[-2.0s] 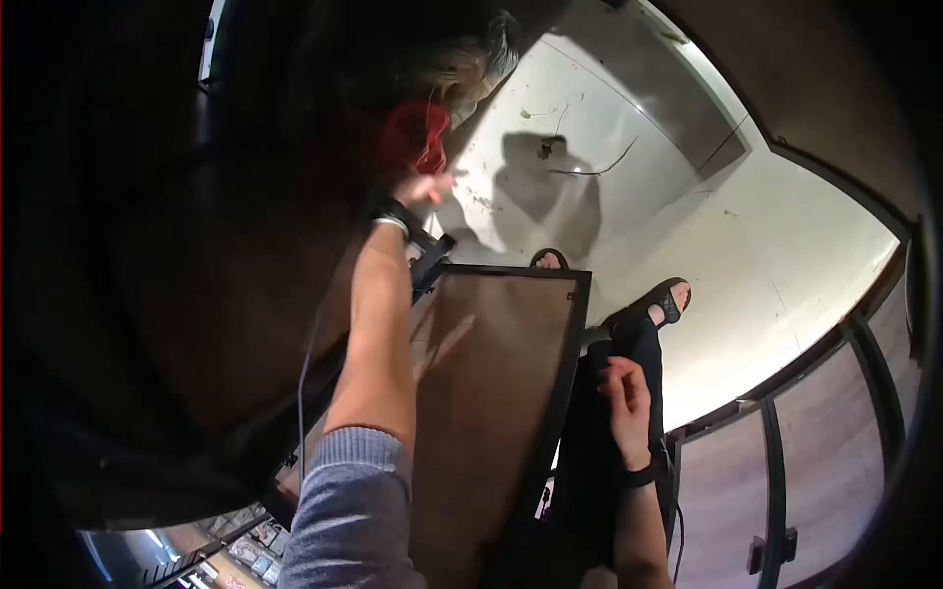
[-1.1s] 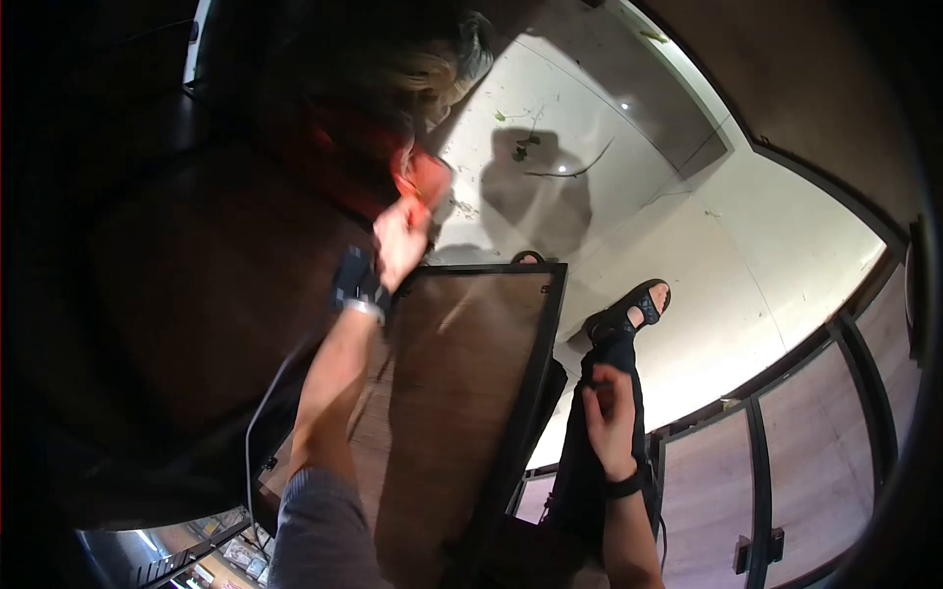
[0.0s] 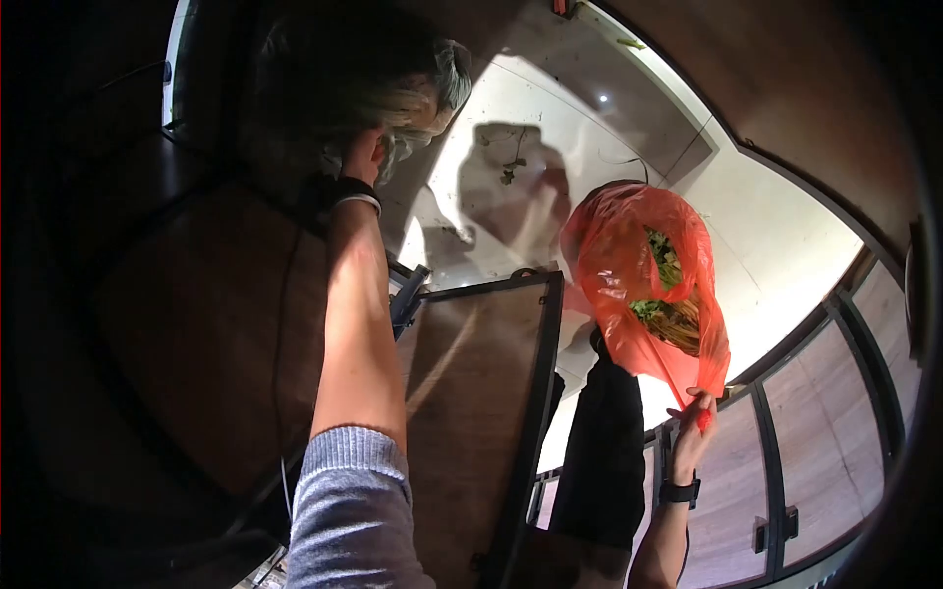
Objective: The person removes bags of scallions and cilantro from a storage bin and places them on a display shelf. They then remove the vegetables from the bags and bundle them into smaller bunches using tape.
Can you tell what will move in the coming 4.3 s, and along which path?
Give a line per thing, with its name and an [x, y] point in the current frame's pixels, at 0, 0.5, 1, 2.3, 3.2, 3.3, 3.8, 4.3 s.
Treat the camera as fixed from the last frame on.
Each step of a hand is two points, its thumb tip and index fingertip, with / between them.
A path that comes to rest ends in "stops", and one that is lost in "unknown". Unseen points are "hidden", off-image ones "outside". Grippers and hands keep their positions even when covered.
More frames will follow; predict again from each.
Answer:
red plastic bag of cilantro: [644, 280] [652, 279] [712, 259] stops
clear plastic bag of scallions: [380, 96] [363, 86] [520, 212] [553, 303] [533, 299] [535, 296] [534, 307] [534, 307]
large bunch of scallions: hidden hidden [499, 202] [534, 279] [531, 323] [531, 323] [547, 323] [553, 325]
left hand: [379, 118]/[382, 127] [369, 109]/[359, 118] [641, 316]/[639, 300] [622, 424]/[621, 420] [566, 361]/[563, 360] [566, 365]/[565, 365] [551, 352]/[559, 341] [548, 359]/[565, 341]
right hand: [707, 399]/[692, 393] [719, 396]/[700, 391] [731, 353]/[740, 328] [635, 363]/[635, 359] [610, 355]/[610, 350] [601, 362]/[601, 355] [613, 383]/[618, 344] [596, 373]/[599, 336]

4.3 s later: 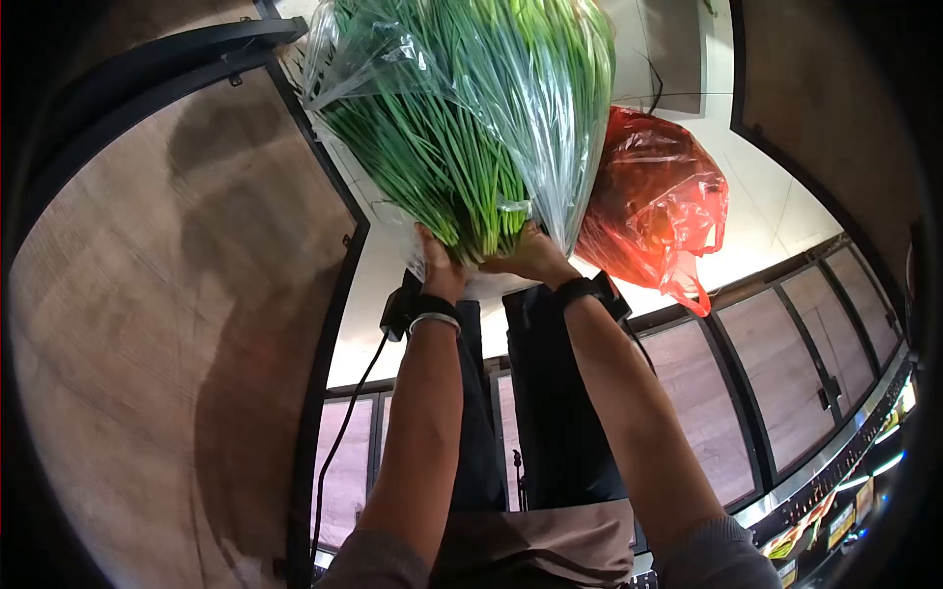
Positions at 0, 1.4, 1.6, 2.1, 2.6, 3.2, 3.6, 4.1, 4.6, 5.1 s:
large bunch of scallions: [449, 174] [441, 172] [449, 167] [519, 101] [816, 207] hidden hidden hidden hidden hidden
left hand: [414, 223]/[443, 209] [395, 186]/[434, 173] [404, 184]/[436, 172] [412, 141]/[418, 128] [852, 314]/[798, 216] unknown
right hand: [486, 265]/[503, 216] [479, 253]/[481, 231] [484, 253]/[482, 237] [540, 267]/[500, 216] [754, 334]/[687, 280] unknown

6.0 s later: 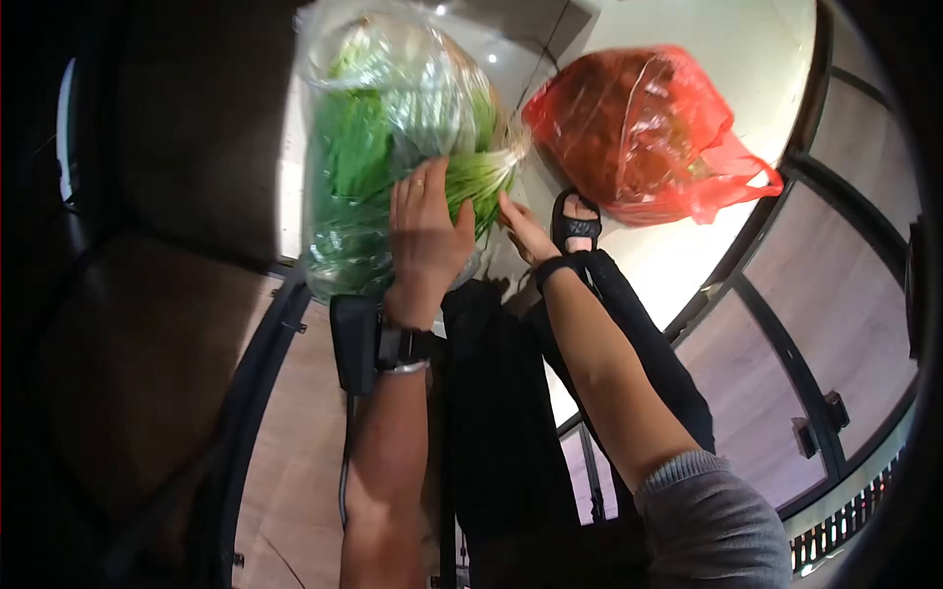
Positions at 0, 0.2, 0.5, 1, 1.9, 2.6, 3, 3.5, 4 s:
red plastic bag of cilantro: [641, 135] [641, 135] [641, 135] [641, 135] [641, 135] [641, 135] [641, 135] [654, 137] outside
clear plastic bag of scallions: [395, 147] [395, 147] [395, 147] [394, 159] [382, 56] [358, 44] outside stops
small bunch of scallions: [469, 177] [475, 178] [541, 198] [759, 271] hidden [860, 453] [826, 462] [764, 484] hidden
left hand: [461, 204]/[447, 163] [473, 202]/[462, 157] [540, 241]/[523, 172] [330, 341]/[315, 314] [84, 89]/[92, 99] [96, 62]/[83, 83] unknown
right hand: [501, 193]/[497, 208] [506, 172]/[483, 177] [541, 196]/[535, 172] [876, 286]/[872, 248] unknown

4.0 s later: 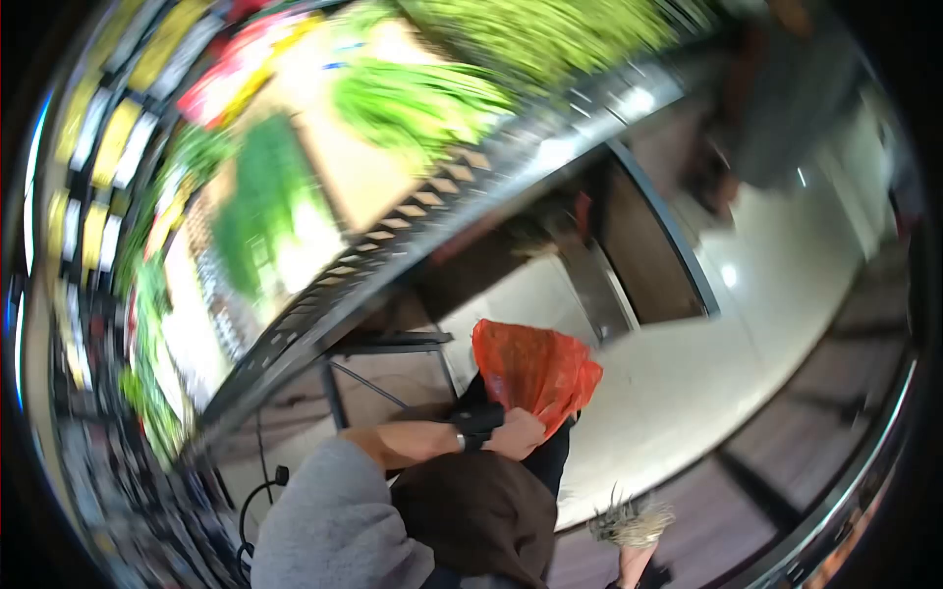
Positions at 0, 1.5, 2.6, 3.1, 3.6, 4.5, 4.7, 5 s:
red plastic bag of cilantro: [533, 371] [225, 549] [130, 484] [116, 359] [192, 87] [310, 46] [298, 47] [328, 92]
white tape roll: hidden [510, 130] [510, 130] [510, 130] [510, 130] [510, 130] [503, 136] [493, 145]
black-framed wooden cabinet door: [651, 243] [628, 249] [638, 239] [566, 251] [393, 192] hidden hidden hidden
left hand: [530, 443]/[529, 439] [152, 555]/[157, 551] [84, 496]/[78, 481] [63, 363]/[58, 346] [100, 53]/[96, 59] [223, 107]/[235, 68] [322, 92]/[316, 46] [340, 242]/[353, 236]
right hand: [620, 531]/[649, 511] [672, 299]/[707, 281] [697, 260]/[733, 253] [561, 278]/[580, 295] [415, 135]/[426, 137] [420, 130]/[412, 141] [496, 84]/[485, 91] [490, 141]/[487, 120]

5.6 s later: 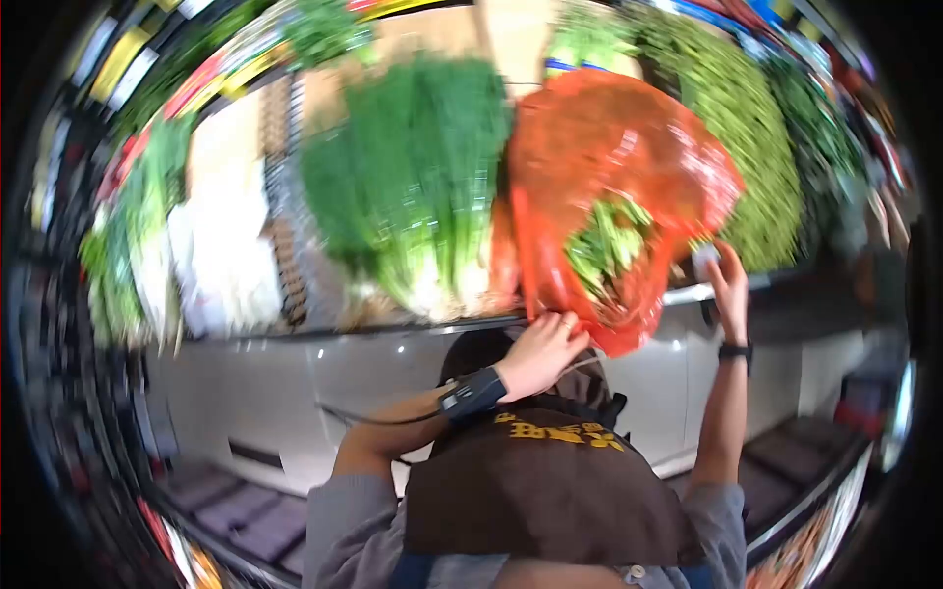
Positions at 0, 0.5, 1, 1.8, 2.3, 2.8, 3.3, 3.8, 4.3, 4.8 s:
red plastic bag of cilantro: [616, 199] [645, 214] [639, 221] [617, 200] [617, 200] [617, 213] [631, 211] stops
bunch of cilantro: hidden hidden hidden [617, 251] [619, 237] [603, 257] [615, 265] [589, 249] [620, 253] [624, 200]
white tape roll: [706, 264] [733, 272] [745, 232] [728, 258] stops
left hand: [563, 358]/[579, 337] [615, 308]/[627, 296] [647, 353]/[656, 331] [641, 251]/[624, 265] [642, 226]/[644, 226] [622, 254]/[620, 255] [618, 216]/[624, 224] [617, 223]/[609, 225] [636, 219]/[637, 228] [651, 173]/[644, 178]
right hand: [711, 261]/[716, 243] [753, 287]/[749, 255] [746, 250]/[751, 223] [644, 267]/[650, 258] [644, 270]/[649, 245] [670, 227]/[662, 214] [654, 247]/[647, 233] [632, 246]/[630, 250] [650, 279]/[647, 286] [633, 246]/[614, 220]

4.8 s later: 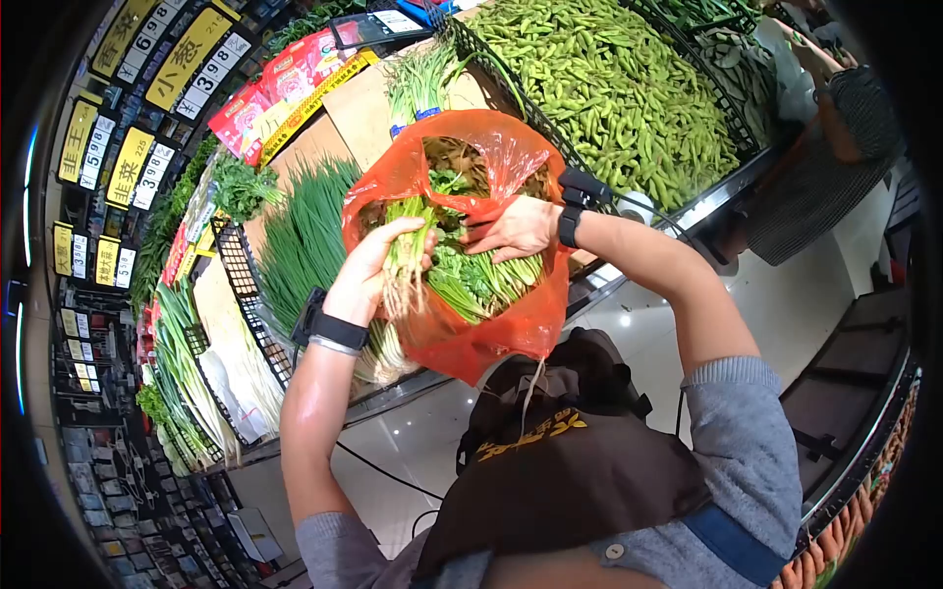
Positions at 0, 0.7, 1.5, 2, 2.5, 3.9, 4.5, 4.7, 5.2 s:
bunch of cilantro: [407, 253] [333, 304] [415, 211] [438, 231] [416, 245] [451, 228] [430, 210] [398, 220] [432, 210]
white tape roll: [632, 210] [632, 210] [632, 210] [632, 210] [632, 210] [602, 203] [504, 276] [524, 265] [505, 277]
left hand: [417, 217]/[425, 221] [264, 368]/[301, 344] [444, 235]/[452, 215] [447, 243]/[474, 238] [440, 265]/[450, 259] [493, 259]/[495, 246] [477, 263]/[466, 259] [455, 260]/[453, 255] [478, 263]/[465, 251]
right hand: [494, 262]/[467, 249] [505, 258]/[473, 250] [468, 115]/[468, 120] [473, 271]/[495, 238] [437, 95]/[436, 115] [608, 242]/[610, 171] [509, 304]/[493, 253] [514, 272]/[512, 236] [507, 277]/[498, 244]

